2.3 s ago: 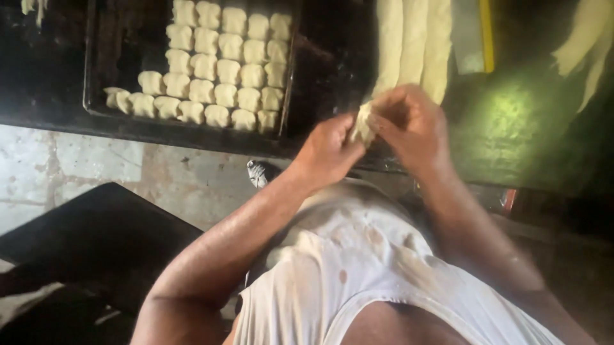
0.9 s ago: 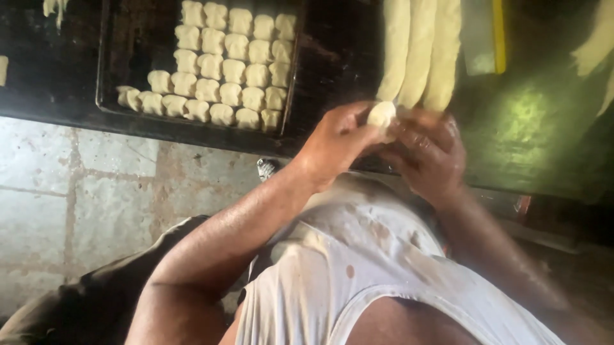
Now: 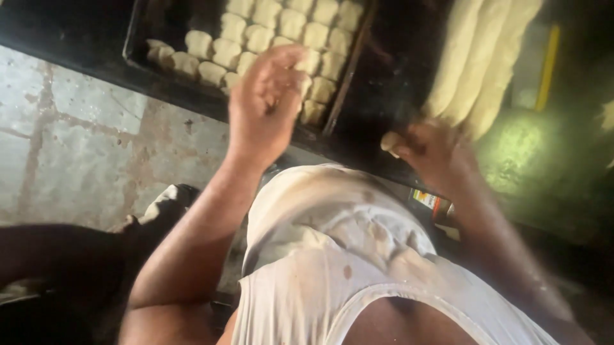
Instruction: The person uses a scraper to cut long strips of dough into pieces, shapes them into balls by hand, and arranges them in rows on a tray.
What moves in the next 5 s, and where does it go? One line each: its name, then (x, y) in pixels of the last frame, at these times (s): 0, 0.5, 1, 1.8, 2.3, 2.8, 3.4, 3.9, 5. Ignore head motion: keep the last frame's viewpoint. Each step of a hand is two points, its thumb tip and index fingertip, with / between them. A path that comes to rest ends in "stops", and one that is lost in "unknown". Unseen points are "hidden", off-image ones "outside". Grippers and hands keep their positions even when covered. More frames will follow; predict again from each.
small dough ball: (390, 143) (235, 62) (226, 55) (212, 44) stops
long dough strip: (501, 65) (501, 65) (501, 65) (501, 65) (471, 94) (579, 92) (524, 164) (527, 168) (539, 164)
left hand: (293, 83)/(294, 49) (159, 83)/(146, 61) (194, 63)/(192, 52) (157, 44)/(168, 38) (422, 133)/(437, 83) (486, 62)/(486, 58) (459, 151)/(461, 140) (470, 159)/(471, 151) (451, 163)/(453, 144)
right hand: (399, 142)/(408, 128) (256, 65)/(256, 53) (282, 12)/(268, 4) (489, 45)/(487, 42) (469, 116)/(476, 115) outside (576, 181)/(597, 171) (516, 185)/(537, 168) (449, 180)/(463, 160)

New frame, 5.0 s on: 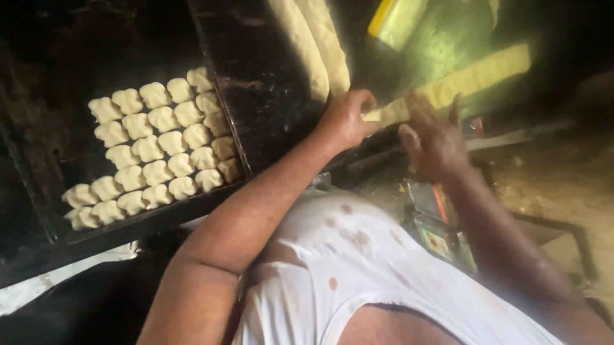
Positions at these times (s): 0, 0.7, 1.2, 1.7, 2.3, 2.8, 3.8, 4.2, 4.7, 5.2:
long dough strip: (443, 91) (443, 79) (366, 114) (341, 151) (341, 151) hidden hidden hidden hidden hidden
yellow-handled dough scraper: (397, 17) (397, 17) (439, 13) (471, 10) (404, 125) (477, 89) (486, 16) outside stops
small cut dough piece: hidden hidden hidden hidden (333, 133) (333, 133) (332, 140) (353, 125) (335, 123) (344, 131)
left hand: (381, 124)/(372, 103) (340, 117)/(338, 108) (317, 136)/(305, 132) (316, 143)/(306, 136) (313, 137)/(310, 127) (318, 148)/(308, 144) (332, 150)/(323, 142) (344, 135)/(327, 115) (342, 131)/(345, 117) (331, 128)/(329, 127)
right hand: (394, 137)/(396, 109) (351, 167)/(351, 124) unknown

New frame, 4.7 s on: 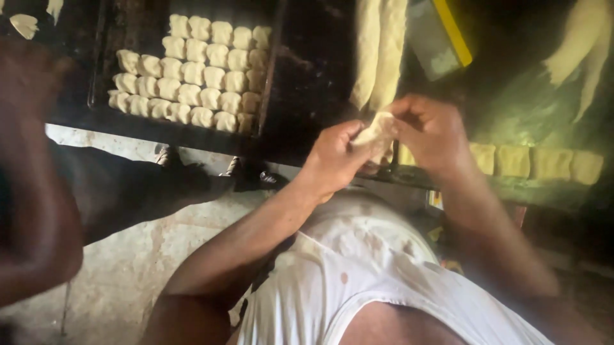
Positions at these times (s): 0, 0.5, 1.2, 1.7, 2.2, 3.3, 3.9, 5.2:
small cut dough piece: (375, 131) (381, 139) (361, 126) (348, 133) (355, 132) (269, 8) stops
small cut dough piece: (383, 154) (383, 154) (383, 154) (383, 154) (383, 154) (383, 154) (387, 136) (374, 116)
left hand: (380, 139)/(384, 132) (372, 132)/(370, 131) (367, 138)/(378, 126) (347, 128)/(330, 94) (284, 126)/(280, 102) (298, 130)/(294, 119) (380, 146)/(386, 145) (377, 122)/(380, 114)
right hand: (389, 126)/(387, 115) (398, 140)/(394, 134) (373, 157)/(374, 139) (371, 131)/(358, 118) (367, 138)/(361, 122) (396, 81)/(401, 69) (386, 142)/(393, 130) (397, 135)/(392, 130)

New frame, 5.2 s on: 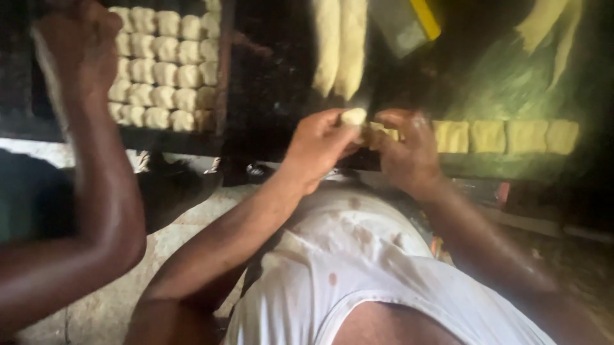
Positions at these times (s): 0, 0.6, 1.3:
small cut dough piece: (354, 118) (334, 111) (324, 117)
left hand: (357, 126)/(360, 116) (340, 118)/(339, 102) (329, 124)/(331, 113)
right hand: (379, 137)/(373, 133) (489, 95)/(485, 85) (349, 135)/(352, 132)

